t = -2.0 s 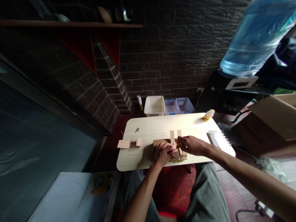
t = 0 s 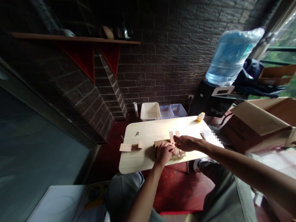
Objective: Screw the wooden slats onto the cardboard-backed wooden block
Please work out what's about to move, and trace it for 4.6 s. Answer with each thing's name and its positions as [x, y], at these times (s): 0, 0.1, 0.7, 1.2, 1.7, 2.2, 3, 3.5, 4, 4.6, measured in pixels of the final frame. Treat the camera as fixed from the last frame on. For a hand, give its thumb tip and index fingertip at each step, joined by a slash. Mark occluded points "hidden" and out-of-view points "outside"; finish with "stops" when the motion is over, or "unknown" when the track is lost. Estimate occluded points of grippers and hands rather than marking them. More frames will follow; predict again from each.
small yellow-handled screwdriver: [177, 145] [177, 145] [179, 144] [179, 146] [179, 146] [179, 142] [176, 140] stops

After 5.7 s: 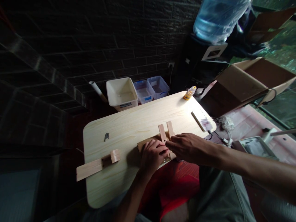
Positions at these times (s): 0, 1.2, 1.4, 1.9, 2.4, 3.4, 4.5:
right hand: [175, 150]/[167, 148] [177, 150]/[171, 147] [177, 150]/[173, 148] [175, 151]/[171, 152] [178, 151]/[175, 150] [176, 152]/[173, 151] [178, 152]/[175, 153]

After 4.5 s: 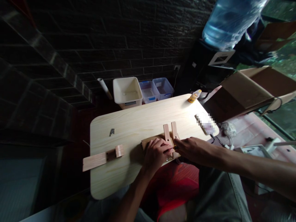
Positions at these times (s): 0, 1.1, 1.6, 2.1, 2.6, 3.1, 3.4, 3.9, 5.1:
right hand: [182, 151]/[179, 152] [179, 152]/[176, 152] [177, 150]/[175, 148] [179, 148]/[176, 150] [179, 150]/[177, 147] [179, 148]/[175, 145] [179, 151]/[174, 145] [179, 148]/[175, 147] [179, 148]/[177, 146]

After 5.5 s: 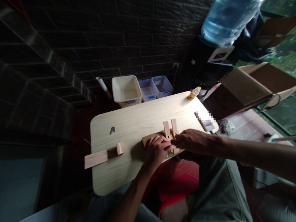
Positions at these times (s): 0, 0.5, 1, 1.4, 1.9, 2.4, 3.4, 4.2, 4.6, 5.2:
right hand: [176, 144]/[177, 147] [178, 145]/[174, 140] [179, 143]/[177, 145] [181, 146]/[174, 142] [177, 146]/[176, 144] [176, 146]/[174, 140] [176, 145]/[175, 141] [177, 145]/[178, 142] [178, 150]/[175, 149] [177, 149]/[176, 147]

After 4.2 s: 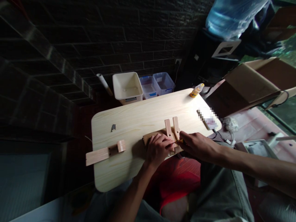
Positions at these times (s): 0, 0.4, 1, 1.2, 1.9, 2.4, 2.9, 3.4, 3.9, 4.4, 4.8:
right hand: [179, 144]/[179, 140] [180, 149]/[177, 148] [178, 147]/[177, 145] [180, 148]/[180, 148] [179, 142]/[177, 141] [183, 146]/[179, 144] [181, 146]/[179, 146] [182, 146]/[177, 144] [182, 144]/[178, 142] [184, 144]/[177, 144] [183, 144]/[177, 141]

